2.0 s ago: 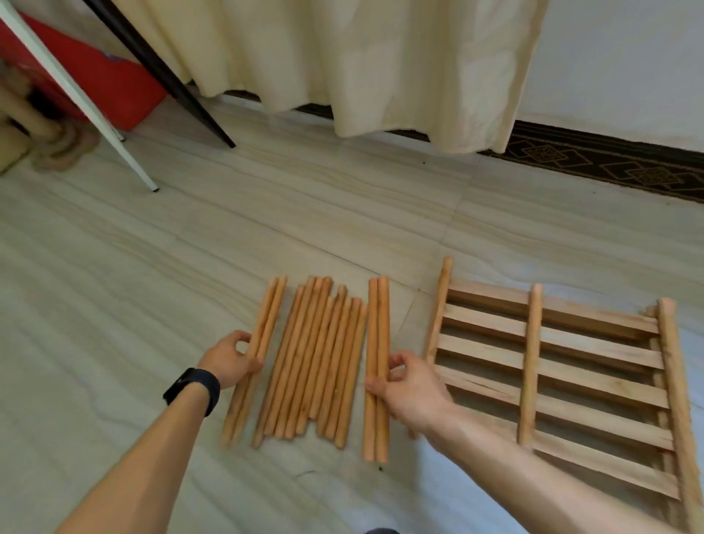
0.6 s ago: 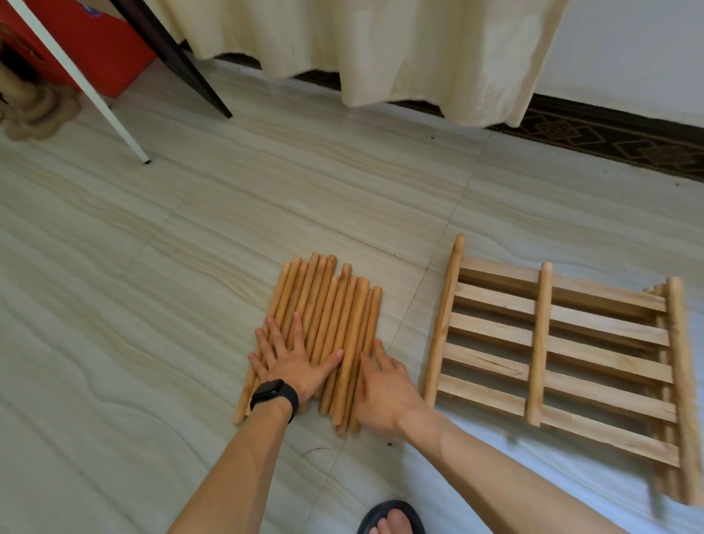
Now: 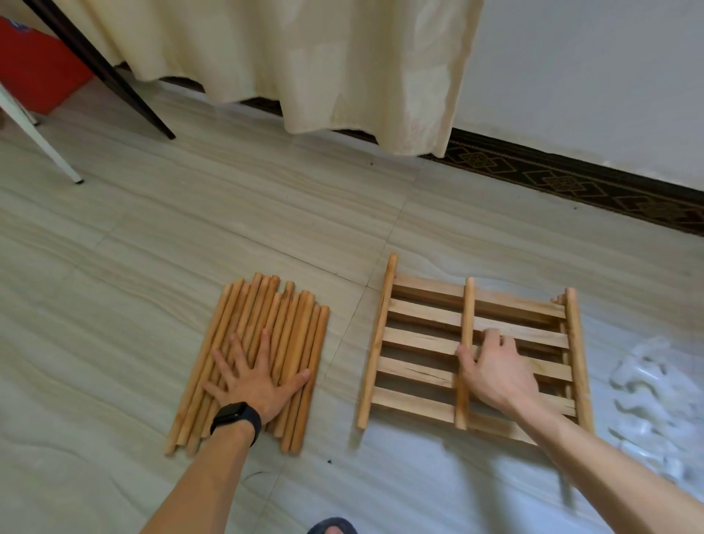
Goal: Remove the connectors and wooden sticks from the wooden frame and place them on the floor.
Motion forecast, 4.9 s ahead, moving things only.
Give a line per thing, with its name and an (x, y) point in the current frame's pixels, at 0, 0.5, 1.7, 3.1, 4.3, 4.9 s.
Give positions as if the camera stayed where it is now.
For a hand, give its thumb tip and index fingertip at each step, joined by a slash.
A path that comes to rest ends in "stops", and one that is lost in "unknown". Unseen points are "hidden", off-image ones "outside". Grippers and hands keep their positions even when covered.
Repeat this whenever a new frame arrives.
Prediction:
slatted wooden panel: (475, 355) (475, 355) (475, 355) (478, 346) (475, 342) (460, 404)
stack of slatted wooden panels: (473, 364) (473, 364) (473, 364) (476, 357) (468, 243) (468, 243)
wooden stick: (465, 352) (385, 347) (308, 370) stops
left hand: (308, 369)/(261, 329) (340, 382)/(316, 332) (302, 382)/(273, 337) (367, 376)/(374, 387) (361, 393)/(355, 367) (367, 402)/(357, 366)
right hand: (461, 343)/(480, 339) (377, 339)/(381, 335) (308, 388)/(308, 353) (589, 445)/(579, 425) (575, 452)/(574, 434) (533, 448)/(564, 403)

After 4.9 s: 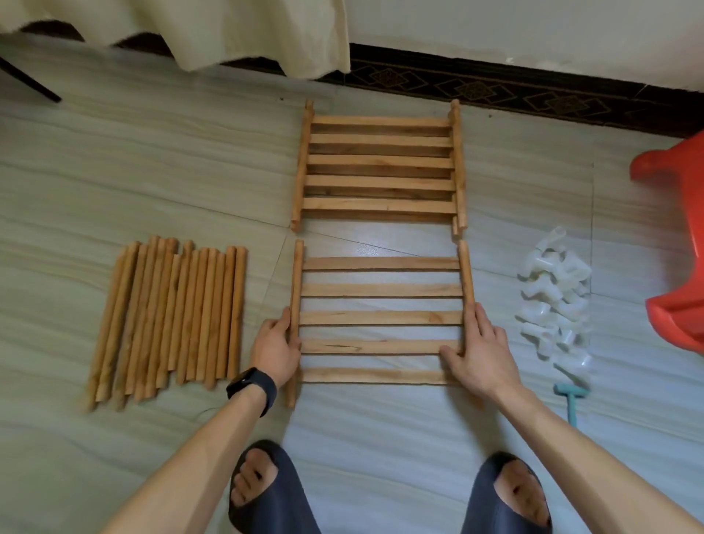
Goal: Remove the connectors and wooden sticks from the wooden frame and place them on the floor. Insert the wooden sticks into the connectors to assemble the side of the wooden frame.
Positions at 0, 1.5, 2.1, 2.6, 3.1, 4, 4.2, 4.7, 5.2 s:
wooden stick: hidden (121, 326) (351, 265) (426, 317) (397, 221) (136, 35) (124, 44) (87, 73) (69, 72)
white plastic connector: hidden hidden hidden (558, 343) (567, 275) outside outside (666, 198) (647, 216)
left hand: (297, 333)/(285, 303) (114, 345)/(104, 347) (338, 292)/(338, 286) (433, 341)/(430, 331) (425, 237)/(418, 238) (281, 13)/(306, 62) (261, 17)/(286, 67) (212, 64)/(246, 97) (220, 66)/(247, 98)
right hand: (444, 344)/(471, 301) (273, 348)/(280, 296) (463, 317)/(481, 289) (543, 351)/(558, 325) (559, 282)/(562, 268) unknown

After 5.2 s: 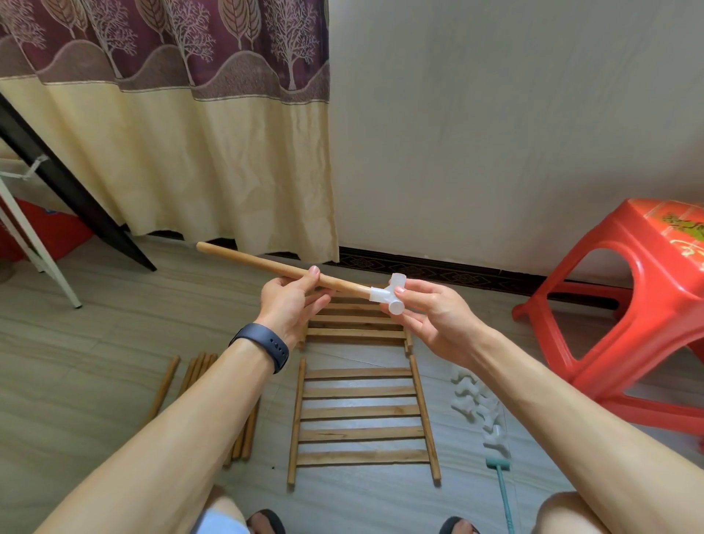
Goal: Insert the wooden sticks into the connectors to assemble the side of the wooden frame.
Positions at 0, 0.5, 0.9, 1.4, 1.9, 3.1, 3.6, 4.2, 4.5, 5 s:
wooden stick: (286, 270) (267, 270) (291, 270) (290, 268) (315, 270) (387, 366) (370, 304) (323, 333) (325, 346) (337, 355)
white plastic connector: (391, 294) (399, 286) (404, 281) (398, 270) (417, 287) (386, 448) (372, 410) (287, 433) (259, 443) (252, 443)
white plastic connector: hidden hidden hidden hidden hidden (490, 419) (438, 278) (398, 296) (401, 299) (420, 277)
left hand: (317, 270)/(316, 274) (303, 266)/(301, 270) (322, 264)/(315, 270) (332, 260)/(316, 267) (332, 262)/(331, 268) (395, 361)/(393, 362) (381, 299)/(380, 294) (338, 314)/(344, 315) (343, 330)/(348, 330) (358, 339)/(365, 341)
right hand: (394, 291)/(389, 284) (398, 287)/(402, 280) (394, 286)/(410, 281) (386, 272)/(406, 275) (409, 288)/(427, 286) (484, 425)/(492, 423) (445, 282)/(440, 281) (403, 300)/(398, 285) (407, 303)/(401, 287) (426, 282)/(425, 268)

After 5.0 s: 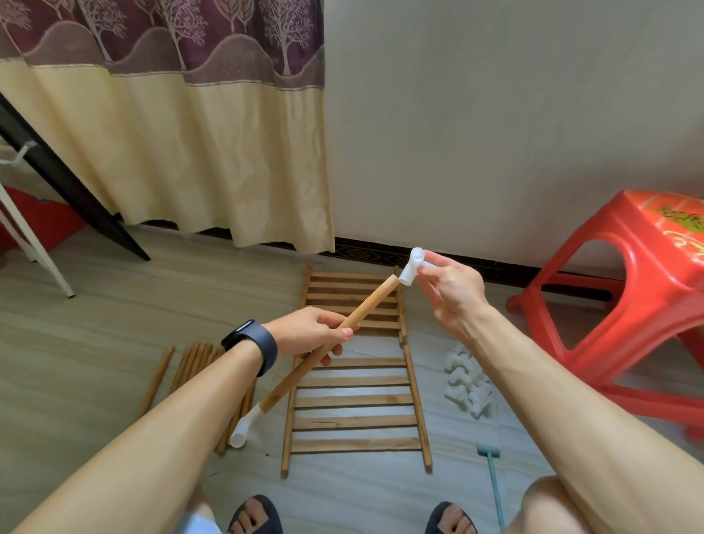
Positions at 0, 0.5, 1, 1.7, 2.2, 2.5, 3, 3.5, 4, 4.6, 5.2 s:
wooden stick: (330, 344) (331, 344) (331, 347) (332, 345) (349, 345) (347, 320) (370, 366) (369, 433) (358, 484) stops
white plastic connector: (244, 429) (251, 437) (254, 442) (257, 438) (292, 442) (354, 420) (448, 386) (438, 444) (429, 475) stops
white plastic connector: (414, 265) (408, 257) (400, 260) (403, 264) (407, 256) (352, 217) (295, 338) (303, 409) (289, 476) (290, 484) (291, 484)
left hand: (350, 327)/(358, 330) (354, 329)/(359, 327) (354, 327)/(360, 319) (357, 320)/(364, 312) (371, 316)/(377, 309) (353, 284)/(352, 283) (352, 355)/(352, 355) (332, 415)/(335, 418) (283, 468)/(283, 485) (284, 477)/(284, 478) (283, 476)/(281, 472)
right hand: (419, 271)/(419, 257) (414, 265)/(416, 252) (405, 267)/(409, 256) (413, 269)/(402, 256) (421, 259)/(405, 246) (426, 247)/(427, 242) (452, 367)/(445, 377) (437, 443)/(431, 454) (425, 473)/(428, 487) (427, 475)/(433, 483) (427, 470)/(434, 472)

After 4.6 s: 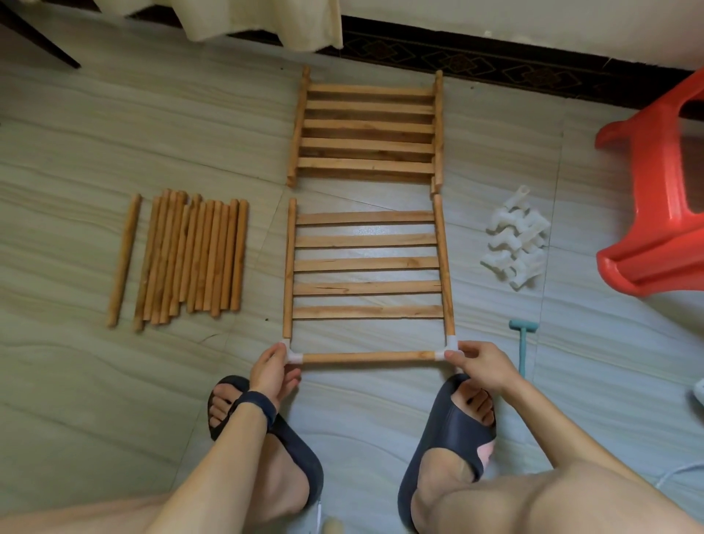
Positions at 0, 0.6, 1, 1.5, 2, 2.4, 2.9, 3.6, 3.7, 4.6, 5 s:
slatted wooden panel: (366, 264) (366, 264) (366, 264) (366, 264) (366, 264) (372, 257) (372, 261) (367, 267) (371, 264) (378, 256) (379, 255)
wooden stick: (368, 357) (371, 354) (369, 350) (368, 342) (368, 339) (369, 337) (369, 341) (370, 331) (376, 313) (386, 213) (385, 211)
white plastic connector: (292, 353) (293, 350) (292, 342) (291, 330) (300, 332) hidden hidden hidden hidden hidden (267, 201)
left hand: (284, 347)/(286, 345) (285, 342)/(284, 336) (284, 329)/(283, 324) (290, 322)/(281, 313) (321, 340)/(290, 295) (291, 322)/(318, 280) (301, 332)/(315, 285) (277, 326)/(303, 294) (277, 309)/(306, 285) (286, 203)/(288, 212) (289, 217)/(267, 138)
right hand: (446, 351)/(451, 355) (447, 345)/(454, 343) (443, 345)/(449, 347) (442, 337)/(449, 341) (441, 355)/(458, 321) (438, 332)/(427, 287) (439, 346)/(433, 297) (456, 336)/(451, 314) (472, 322)/(470, 308) (482, 219)/(484, 228) (481, 216)/(482, 215)

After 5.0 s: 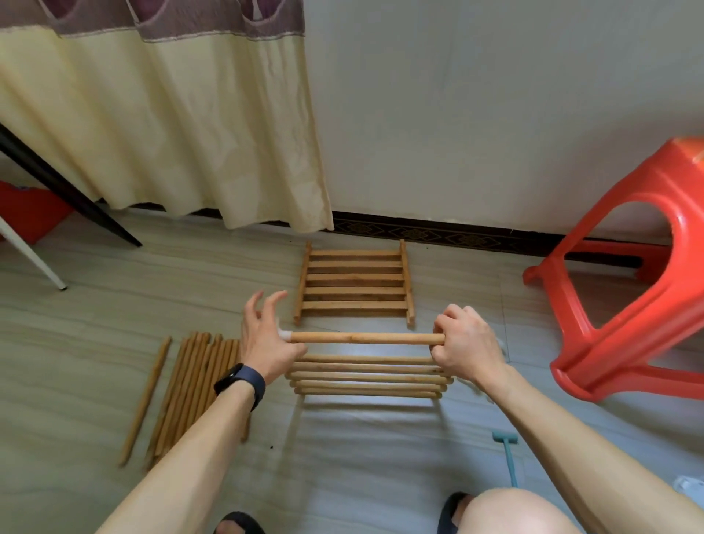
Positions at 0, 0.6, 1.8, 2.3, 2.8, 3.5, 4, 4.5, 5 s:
slatted wooden panel: (367, 375) (372, 382) (368, 380) (374, 383) (371, 386) (372, 386) (343, 283) (327, 356) (391, 379)
wooden stick: (367, 338) (371, 357) (370, 361) (376, 353) (372, 349) (372, 349) (311, 303) (268, 269) (374, 303)
white plastic connector: hidden (458, 357) (458, 364) (461, 351) (455, 348) (459, 354) (397, 366) (145, 343) (314, 326)
white plastic connector: (286, 336) hidden (283, 359) (289, 356) (289, 351) (285, 344) (221, 228) (380, 216) (437, 280)
left hand: (300, 347)/(288, 295) (282, 324)/(287, 331) (286, 320)/(288, 343) (294, 311)/(301, 354) (298, 346)/(304, 351) (283, 310)/(283, 336) (312, 299)/(304, 272) (285, 284)/(317, 279) (321, 332)/(307, 310)
right hand: (433, 338)/(434, 337) (445, 326)/(438, 343) (445, 332)/(444, 348) (447, 321)/(454, 351) (447, 345)/(443, 355) (447, 343)/(445, 357) (415, 301)/(408, 319) (427, 288)/(439, 282) (475, 349)/(459, 367)

